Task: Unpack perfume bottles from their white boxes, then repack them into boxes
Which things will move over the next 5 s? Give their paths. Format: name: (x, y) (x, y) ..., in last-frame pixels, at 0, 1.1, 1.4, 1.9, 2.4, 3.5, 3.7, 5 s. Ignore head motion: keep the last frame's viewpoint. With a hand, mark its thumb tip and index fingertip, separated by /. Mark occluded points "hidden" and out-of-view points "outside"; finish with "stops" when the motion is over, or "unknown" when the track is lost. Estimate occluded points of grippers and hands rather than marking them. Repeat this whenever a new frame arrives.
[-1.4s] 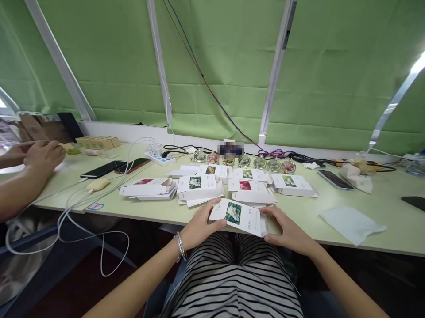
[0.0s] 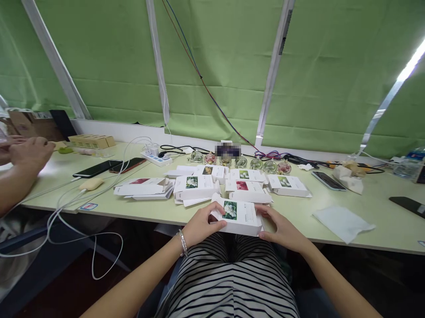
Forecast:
left hand: (226, 222)/(223, 216) (225, 226)/(217, 223) (224, 225)/(216, 223) (224, 226)/(216, 223) (224, 225)/(216, 222) (223, 227)/(214, 224) stops

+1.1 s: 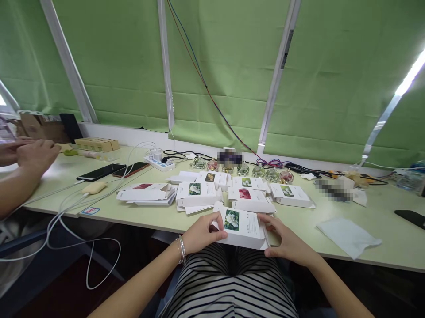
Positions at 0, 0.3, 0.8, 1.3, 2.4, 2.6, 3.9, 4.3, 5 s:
right hand: (264, 252)/(258, 216) (262, 244)/(258, 214) (264, 239)/(257, 214) (261, 244)/(258, 215) (259, 247)/(257, 214) (262, 250)/(255, 214) (257, 243)/(255, 213) (256, 247)/(254, 214) (255, 256)/(249, 215)

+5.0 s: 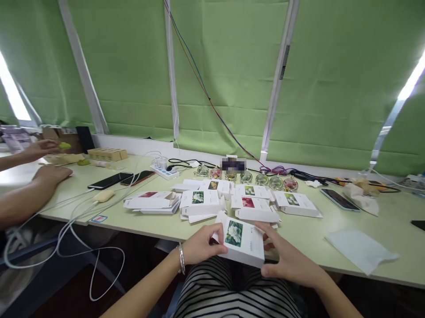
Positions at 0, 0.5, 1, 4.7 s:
white perfume box with dark green flower picture: (242, 240) (259, 243) (265, 228) (267, 221)
plain white cardboard insert: (189, 185) (189, 185) (189, 185) (182, 172)
left hand: (231, 253)/(222, 248) (260, 244)/(258, 205) (255, 231)/(251, 207) (181, 159)/(179, 158)
right hand: (261, 268)/(254, 225) (253, 258)/(250, 223) (263, 239)/(263, 220) (301, 232)/(293, 232)

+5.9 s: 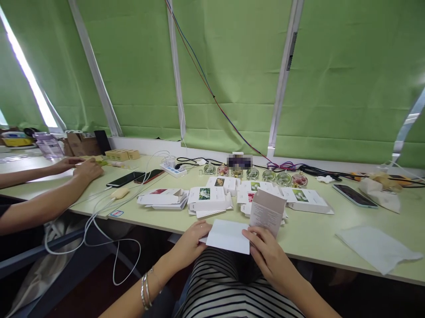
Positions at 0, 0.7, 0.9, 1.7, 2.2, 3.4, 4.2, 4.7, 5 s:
white perfume box with dark green flower picture: (266, 215) (266, 215) (266, 215) (266, 215) (266, 215) (266, 215) (266, 215) (274, 228) (274, 232)
plain white cardboard insert: (228, 237) (233, 236) (233, 240) (230, 241) (229, 233) (228, 234) (227, 200) (260, 187) (260, 186)
left hand: (207, 241)/(220, 239) (222, 265)/(225, 236) (220, 266)/(217, 247) (216, 263)/(219, 223) (219, 247)/(214, 246) (216, 243)/(209, 246) (242, 224)/(237, 199) (270, 203)/(262, 185) (273, 208)/(256, 181)
right hand: (254, 247)/(241, 234) (249, 255)/(243, 233) (247, 256)/(242, 238) (245, 268)/(241, 242) (242, 255)/(240, 232) (244, 257)/(241, 233) (288, 210)/(298, 191) (261, 234)/(265, 202) (260, 235)/(269, 204)

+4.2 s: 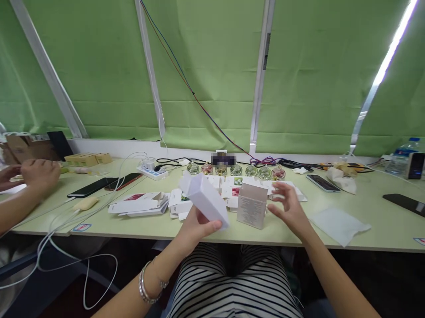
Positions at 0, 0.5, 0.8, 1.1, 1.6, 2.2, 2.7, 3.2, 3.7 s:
white perfume box with dark green flower picture: (252, 207) (251, 223) (251, 226) (251, 227) (249, 227) (249, 224) (249, 227) (254, 217) (276, 211)
plain white cardboard insert: (208, 201) (240, 185) (240, 183) (249, 184) (252, 193) (249, 197) (250, 212) hidden hidden
left hand: (223, 223)/(218, 198) (249, 199)/(242, 182) (252, 204)/(237, 179) (257, 211)/(248, 185) (257, 222)/(251, 184) (257, 193)/(246, 193) (253, 213)/(255, 213) (252, 224)/(263, 212) (274, 230)/(287, 211)
right hand: (267, 204)/(275, 185) (243, 231)/(247, 198) (242, 232)/(251, 200) (241, 231)/(249, 200) (241, 231)/(249, 200) (241, 232)/(251, 201) (242, 230)/(248, 199) (244, 227)/(243, 205) (281, 225)/(273, 219)

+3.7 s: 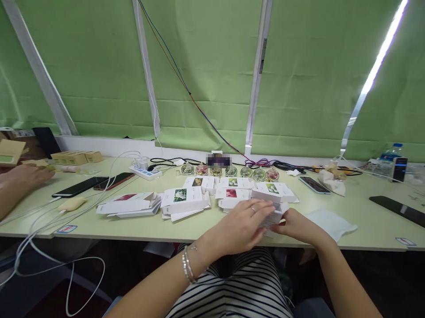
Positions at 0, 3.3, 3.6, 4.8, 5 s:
round glass perfume bottle with dark green label: (188, 169) (182, 173) (178, 162) (221, 221) (222, 220)
left hand: (265, 230)/(278, 211) (183, 172)/(181, 170) (182, 161)/(179, 159) unknown
right hand: (273, 226)/(266, 220) (231, 243)/(231, 244) (232, 244)/(231, 244) (226, 223)/(223, 217) (226, 223)/(223, 216)

